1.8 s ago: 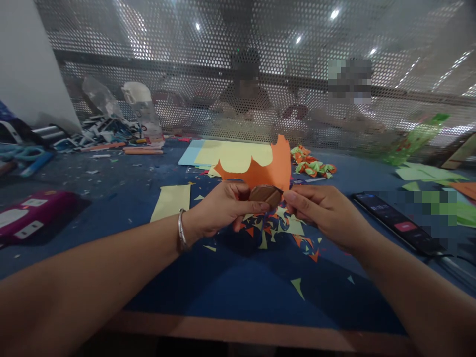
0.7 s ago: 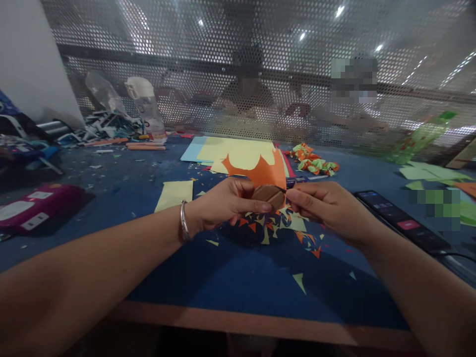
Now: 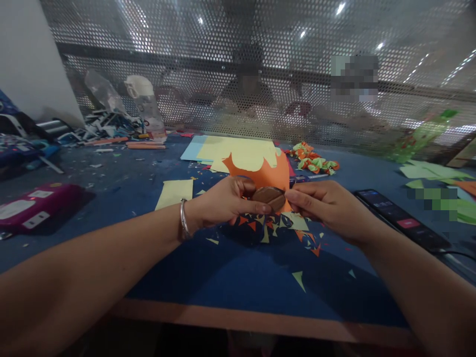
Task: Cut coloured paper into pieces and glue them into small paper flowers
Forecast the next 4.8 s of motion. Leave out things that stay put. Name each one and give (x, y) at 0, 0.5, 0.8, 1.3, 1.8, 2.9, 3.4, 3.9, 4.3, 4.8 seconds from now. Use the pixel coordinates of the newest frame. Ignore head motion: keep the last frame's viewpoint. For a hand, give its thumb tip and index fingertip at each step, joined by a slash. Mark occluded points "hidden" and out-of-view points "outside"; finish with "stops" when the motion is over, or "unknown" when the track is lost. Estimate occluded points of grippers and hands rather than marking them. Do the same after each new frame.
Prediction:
orange paper sheet with scalloped edge: (266, 175) (268, 172) (269, 167) (273, 159) (270, 156) (281, 162) (286, 167) (285, 172) (284, 176) (276, 173)
larger brown cardboard disc: (269, 199) (266, 194) (269, 190) (270, 182) (259, 176) (267, 189) (269, 191) (267, 191) (266, 191) (261, 184)
small dark thread snips: hidden (292, 184) (297, 181) (304, 181) (290, 189) (289, 190) hidden hidden hidden (288, 184)
left hand: (275, 211)/(270, 210) (277, 204)/(264, 204) (279, 200)/(268, 197) (279, 185)/(278, 179) (267, 175)/(268, 170) (276, 191)/(277, 185) (276, 194)/(279, 185) (278, 198)/(277, 196) (275, 196)/(274, 195) (267, 187)/(269, 188)
right hand: (284, 192)/(301, 216) (280, 195)/(288, 203) (278, 193)/(285, 198) (282, 188)/(286, 193) (290, 175)/(282, 201) (288, 179)/(289, 208) (287, 181)/(291, 209) (286, 182)/(292, 211) (285, 183)/(291, 212) (288, 175)/(291, 202)

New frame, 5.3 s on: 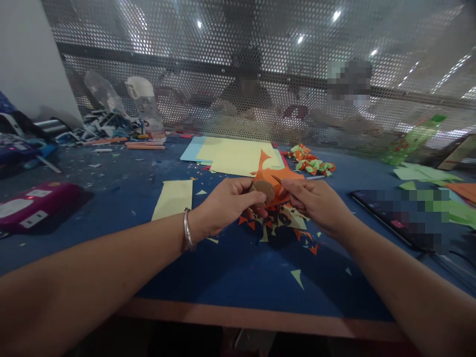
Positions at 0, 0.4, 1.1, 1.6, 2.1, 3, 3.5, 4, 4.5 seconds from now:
orange paper sheet with scalloped edge: (278, 178) (289, 172) (292, 172) (296, 172) (295, 173) (293, 174) (294, 173) stops
larger brown cardboard disc: (263, 192) (265, 199) (268, 204) (268, 203) (266, 202) (265, 201) (264, 197) (267, 204) (267, 205)
small dark thread snips: (283, 184) (281, 188) (279, 195) (279, 194) (278, 195) (279, 191) (281, 186) (278, 196) (278, 195)
left hand: (268, 197)/(270, 199) (271, 205)/(275, 207) (271, 215)/(270, 218) (266, 213)/(267, 217) (262, 212)/(263, 216) (263, 214)/(259, 218) (267, 207)/(270, 208) (263, 213)/(264, 218) (262, 216)/(258, 219)
right hand: (281, 179)/(283, 201) (284, 186)/(303, 210) (280, 193)/(300, 218) (280, 193)/(292, 220) (278, 194)/(290, 219) (279, 190)/(291, 216) (284, 184)/(289, 210) (278, 195)/(295, 218) (278, 197)/(294, 220)

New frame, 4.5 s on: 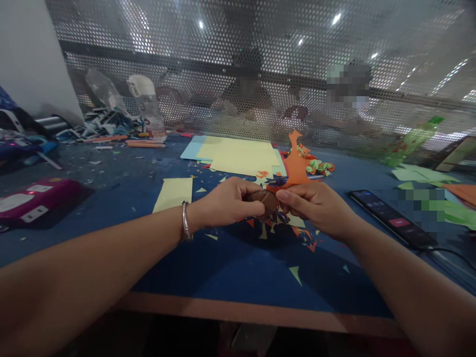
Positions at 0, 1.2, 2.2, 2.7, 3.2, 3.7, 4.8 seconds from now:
orange paper sheet with scalloped edge: (296, 169) (304, 167) (310, 171) (299, 179) (291, 175) (227, 140) (214, 162)
larger brown cardboard disc: (266, 202) (265, 197) (265, 202) (261, 196) (255, 201) (249, 206) (254, 191)
small dark thread snips: (277, 192) hidden hidden (285, 181) (285, 188) (286, 194) hidden
left hand: (261, 212)/(257, 216) (268, 201)/(259, 192) (270, 204)/(257, 197) (264, 206)/(264, 194) (268, 188)/(265, 190) (225, 156)/(220, 154) (259, 202)/(255, 182)
right hand: (277, 193)/(293, 217) (277, 191)/(290, 212) (276, 192)/(296, 213) (285, 180)/(295, 204) (279, 186)/(290, 207) (274, 196)/(295, 208) (281, 202)/(296, 206)

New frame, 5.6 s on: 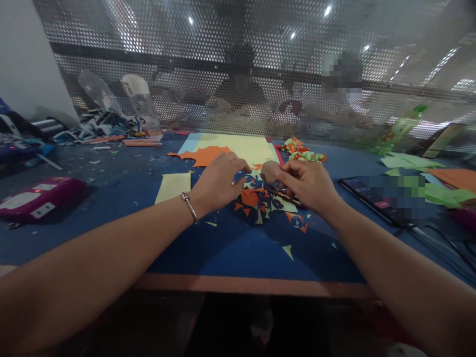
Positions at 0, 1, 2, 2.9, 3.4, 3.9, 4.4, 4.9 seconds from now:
larger brown cardboard disc: (270, 172) (268, 171) (268, 168) (250, 209) stops
orange paper circle: (250, 197) (255, 178) (263, 178) (255, 170) (262, 173) (259, 171) (271, 158) (266, 163)
left hand: (242, 180)/(248, 175) (250, 175)/(245, 176) (259, 179)/(256, 178) (251, 174)/(246, 173) (257, 176)/(252, 177) (261, 188)/(260, 178) (255, 183)/(255, 175) (265, 185)/(252, 169)
right hand: (275, 173)/(283, 183) (272, 172)/(280, 183) (270, 177)/(282, 176) (259, 200)/(269, 206) (264, 181)/(275, 187) (261, 178)/(265, 186) (272, 168)/(276, 173) (268, 172)/(273, 177)

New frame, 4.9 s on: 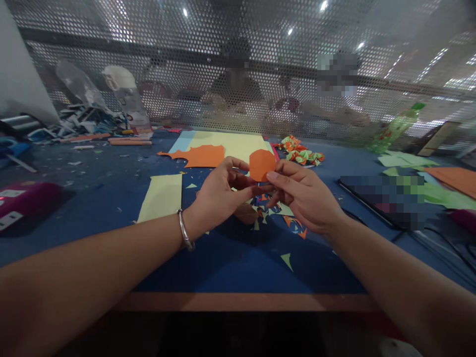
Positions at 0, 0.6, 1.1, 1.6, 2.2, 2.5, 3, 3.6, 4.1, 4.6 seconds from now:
larger brown cardboard disc: (246, 213) (246, 213) (246, 213) (246, 213) (246, 213) (246, 213) (246, 213) (246, 213) (245, 207) (244, 197)
orange paper circle: (262, 166) (260, 168) (262, 165) (257, 171) (254, 175) (256, 180) (258, 191) (237, 228) (233, 230) (229, 206)
left hand: (262, 189)/(247, 172) (256, 181)/(249, 171) (245, 178)/(241, 164) (254, 187)/(259, 174) (258, 183)/(255, 180) (257, 179)/(253, 185) (259, 182)/(254, 191) (241, 218)/(229, 219) (245, 216)/(238, 201) (248, 211)/(239, 188)
right hand: (264, 176)/(269, 181) (264, 176)/(265, 183) (265, 174)/(270, 181) (262, 177)/(268, 188) (259, 180)/(267, 191) (261, 182)/(267, 193) (261, 184)/(270, 199) (257, 195)/(261, 203) (263, 210)/(260, 214) (259, 201)/(257, 203)

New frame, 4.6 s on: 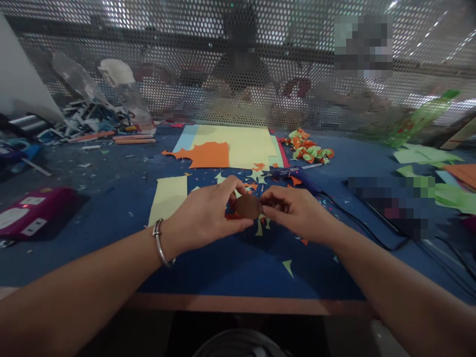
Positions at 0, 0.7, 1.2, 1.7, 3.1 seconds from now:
larger brown cardboard disc: (248, 206) (251, 208) (248, 219) (244, 229) (244, 229)
orange paper circle: (234, 216) (220, 185) (212, 216) stops
smaller brown cardboard disc: (207, 199) (207, 199) (210, 196) (213, 193) (270, 187)
left hand: (251, 221)/(243, 197) (225, 183)/(219, 168) (216, 202)/(224, 196) (216, 197)/(209, 192) (200, 156)/(193, 144)
right hand: (263, 210)/(261, 211) (262, 209)/(263, 211) (258, 215)/(263, 223) (260, 206)/(267, 216) (276, 186)/(278, 193)

